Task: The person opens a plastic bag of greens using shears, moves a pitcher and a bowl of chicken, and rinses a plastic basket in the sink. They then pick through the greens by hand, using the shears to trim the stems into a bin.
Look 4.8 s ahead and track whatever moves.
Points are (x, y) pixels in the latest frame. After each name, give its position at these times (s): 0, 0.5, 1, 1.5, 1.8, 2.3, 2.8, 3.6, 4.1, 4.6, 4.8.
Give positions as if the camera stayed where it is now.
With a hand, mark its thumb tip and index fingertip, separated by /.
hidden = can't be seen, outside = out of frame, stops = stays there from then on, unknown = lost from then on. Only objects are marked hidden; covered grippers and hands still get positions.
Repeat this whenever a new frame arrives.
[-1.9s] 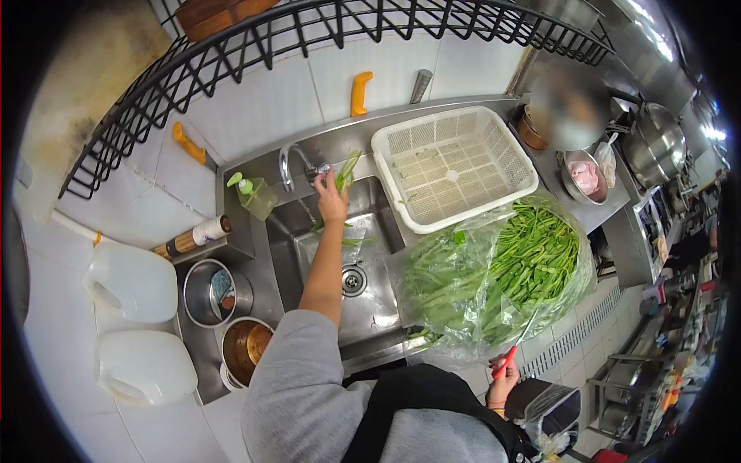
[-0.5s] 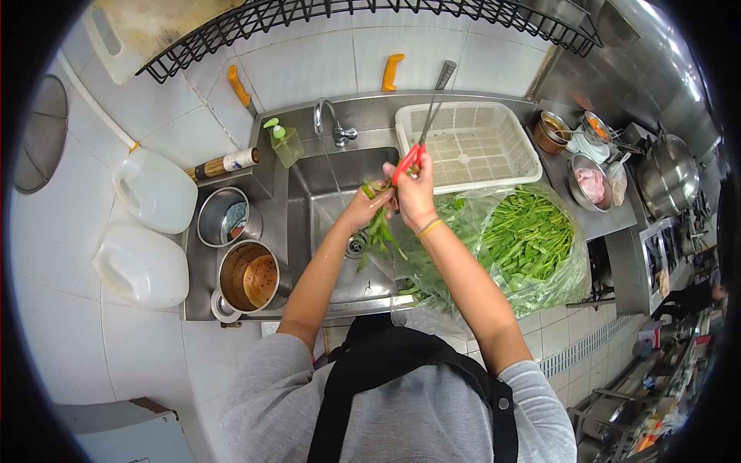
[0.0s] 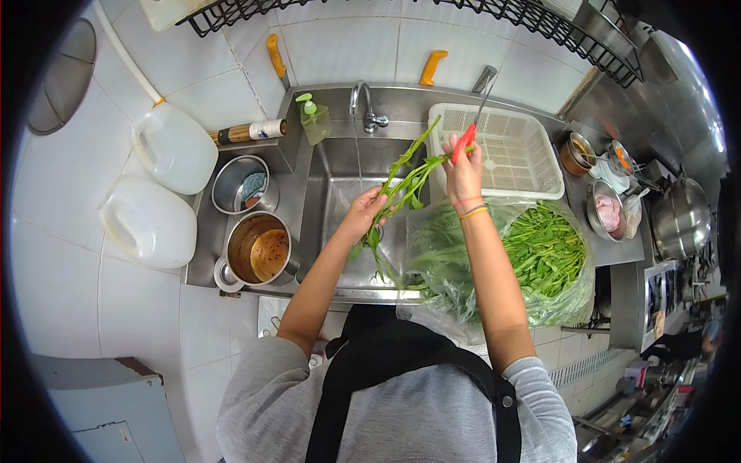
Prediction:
red-handled kitchen shears: (471, 130) (531, 189) outside outside (478, 456) (483, 448) outside outside (498, 426) (453, 357) (443, 338)
gray lined waste bin: (499, 439) (499, 439) (499, 439) (499, 439) (499, 439) (499, 439) (499, 439) (499, 441) (512, 417) (473, 358) (470, 350)
crumpled clear plastic bag: outside outside outside outside outside (484, 457) outside outside stops
small bunch of green stems: (388, 203) (402, 186) hidden hidden hidden hidden hidden hidden hidden (316, 158) (357, 179)
left hand: (387, 196)/(394, 194) (399, 184)/(396, 191) (493, 233)/(481, 227) (534, 315)/(525, 307) (534, 318)/(524, 309) (520, 302)/(510, 292) (512, 303)/(501, 294) (507, 297)/(494, 287) (416, 226)/(394, 215) (312, 156)/(306, 151) (355, 190)/(349, 185)
right hand: (450, 139)/(459, 138) (522, 199)/(512, 193) outside/(511, 460) outside (486, 456)/(475, 455) (487, 443)/(481, 450) outside outside (497, 420)/(496, 427) (455, 352)/(451, 357) (446, 334)/(435, 335)

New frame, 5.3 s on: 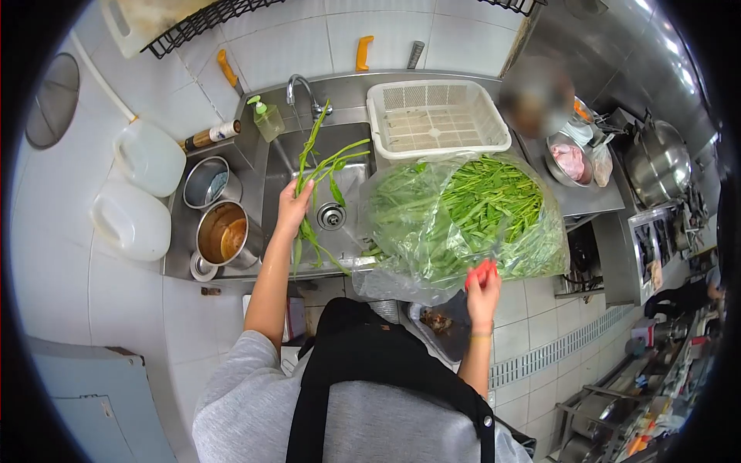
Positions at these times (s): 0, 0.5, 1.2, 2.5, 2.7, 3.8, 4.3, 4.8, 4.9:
red-handled kitchen shears: (487, 265) (478, 250) (482, 351) (485, 364) (485, 368) (483, 361) stops
small bunch of green stems: (304, 185) (348, 180) (489, 258) (485, 295) (485, 293) (480, 308) (479, 309) (469, 314) (468, 314)
left hand: (312, 182)/(311, 189) (357, 174)/(361, 179) (504, 273)/(503, 272) (492, 311)/(487, 307) (493, 310)/(486, 306) (484, 323)/(484, 315) (485, 321)/(486, 312) (482, 337)/(484, 329) (482, 336)/(484, 329)
right hand: (475, 272)/(484, 268) (489, 254)/(495, 252) (485, 357)/(459, 364) (488, 367)/(468, 378) (491, 372)/(472, 372) (489, 366)/(468, 373) (482, 363)/(465, 368) (476, 362)/(462, 370) (475, 362)/(461, 370)

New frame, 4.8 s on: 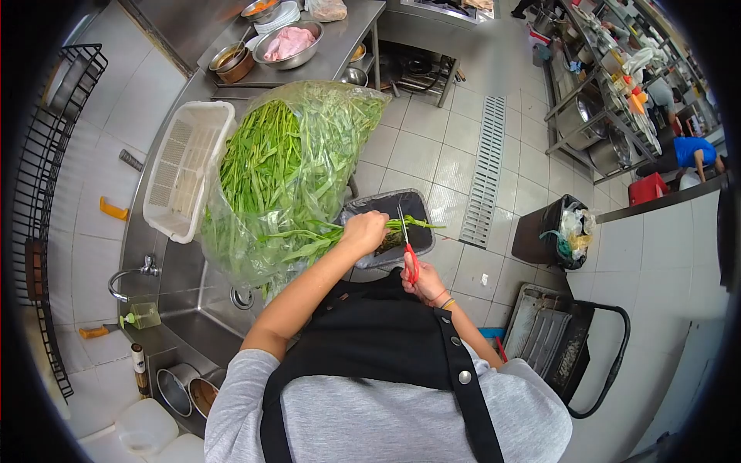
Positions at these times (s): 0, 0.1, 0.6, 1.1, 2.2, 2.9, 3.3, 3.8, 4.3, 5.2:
red-handled kitchen shears: (409, 249) (411, 249) (419, 226) (373, 220) (350, 243) (354, 227) (374, 229) (398, 248) (397, 244) (411, 238)
small bunch of green stems: (359, 231) (360, 231) (311, 206) (162, 281) (201, 285) (185, 304) (152, 231) (175, 232) stops
leafy green stem: hidden hidden hidden hidden hidden hidden hidden (225, 168) (195, 140) (317, 173)
left hand: (387, 231)/(381, 225) (388, 230)/(382, 224) (326, 203)/(322, 202) (142, 274)/(143, 275) (173, 283)/(175, 283) (164, 307)/(165, 304) (143, 228)/(138, 224) (233, 171)/(225, 165) (196, 151)/(195, 141) (332, 176)/(340, 163)
right hand: (406, 254)/(409, 270) (407, 253)/(410, 270) (426, 224)/(413, 241) (379, 213)/(371, 233) (354, 236)/(350, 260) (359, 219)/(355, 243) (379, 226)/(373, 246) (403, 244)/(394, 264) (395, 243)/(391, 261) (405, 242)/(400, 253)

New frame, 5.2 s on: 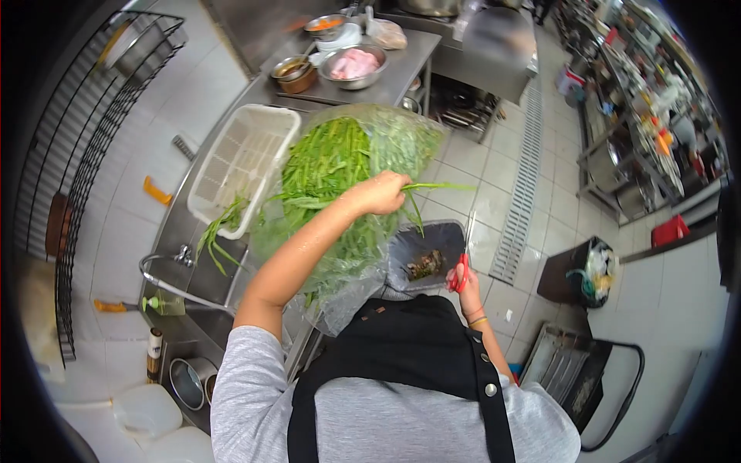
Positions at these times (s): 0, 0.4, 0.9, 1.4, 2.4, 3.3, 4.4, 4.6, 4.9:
red-handled kitchen shears: (463, 262) (474, 270) (442, 265) (437, 264) (429, 261) (424, 266) (442, 277) (448, 278) (450, 276)
leafy green stem: (388, 191) (414, 227) (399, 220) (403, 239) (196, 285) (200, 289) (211, 235) (224, 230) (224, 230)
left hand: (402, 195)/(409, 184) (439, 234)/(437, 236) (411, 225)/(412, 220) (421, 246)/(418, 226) (175, 278)/(172, 277) (168, 279)/(174, 277) (216, 220)/(206, 215) (218, 186)/(196, 175) (268, 169)/(258, 163)
right hand: (458, 264)/(451, 275) (473, 269)/(459, 283) (453, 263)/(437, 291) (442, 265)/(433, 288) (432, 254)/(426, 276) (428, 256)/(421, 278) (446, 269)/(437, 288) (452, 271)/(443, 290) (451, 270)/(442, 290)

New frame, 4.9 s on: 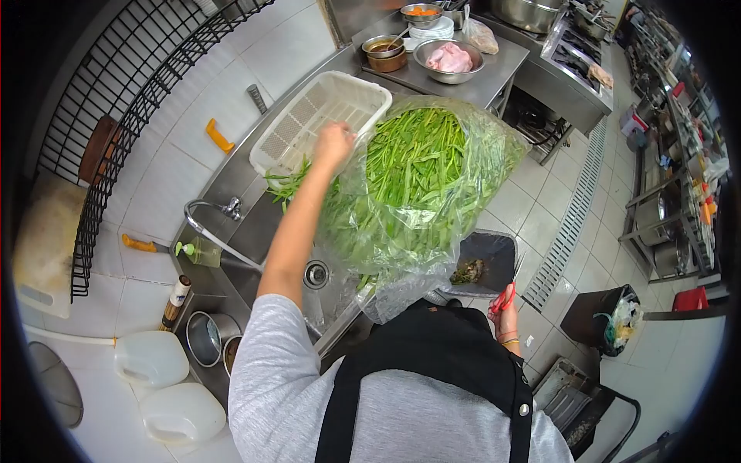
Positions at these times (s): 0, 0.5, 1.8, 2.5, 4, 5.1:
red-handled kitchen shears: (508, 291) (513, 290) (490, 254) (505, 273) (484, 286) (474, 311)
leafy green stem: hidden (385, 152) (454, 178) (473, 240) (310, 174) (310, 174)
left hand: (355, 141)/(344, 132) (388, 155)/(380, 149) (464, 183)/(465, 180) (499, 244)/(496, 243) (235, 202)/(233, 199) (241, 201)/(229, 193)
right hand: (512, 285)/(498, 302) (515, 285)/(501, 302) (486, 265)/(477, 276) (500, 277)/(492, 294) (483, 280)/(478, 301) (470, 312)/(467, 328)

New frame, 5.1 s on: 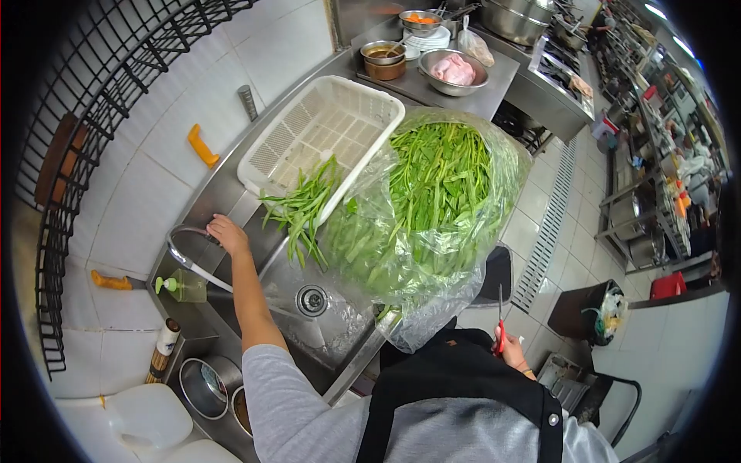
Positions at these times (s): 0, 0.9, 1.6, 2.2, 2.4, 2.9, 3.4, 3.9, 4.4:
red-handled kitchen shears: (500, 325) (475, 320) (482, 301) (499, 289) (516, 281) (527, 293) (520, 288) (516, 277) (511, 281)
white plastic basket: (321, 148) (319, 147) (305, 296) (410, 335) stops
small bunch of green stems: (299, 203) (299, 203) (351, 343) (476, 339) stops
leafy green stem: (296, 218) (296, 218) (354, 343) (361, 308) hidden hidden hidden hidden hidden
leafy green stem: (315, 194) (315, 194) (345, 312) hidden hidden hidden hidden hidden hidden
long curved green stem: hidden hidden hidden hidden hidden (431, 172) (436, 176) (440, 169) (410, 133)
left hand: (228, 224)/(214, 215) (272, 195)/(277, 199) (322, 343)/(327, 332) (319, 332)/(321, 324) (400, 256)/(388, 247) (428, 184)/(415, 180) (418, 195)/(401, 185) (433, 188)/(417, 187) (394, 138)/(388, 141)
right hand: (498, 327)/(494, 342) (473, 318)/(472, 337) (479, 300)/(486, 317) (499, 292)/(499, 309) (513, 283)/(509, 302) (524, 298)/(518, 311) (516, 298)/(514, 310) (511, 290)/(511, 300) (508, 294)/(504, 305)

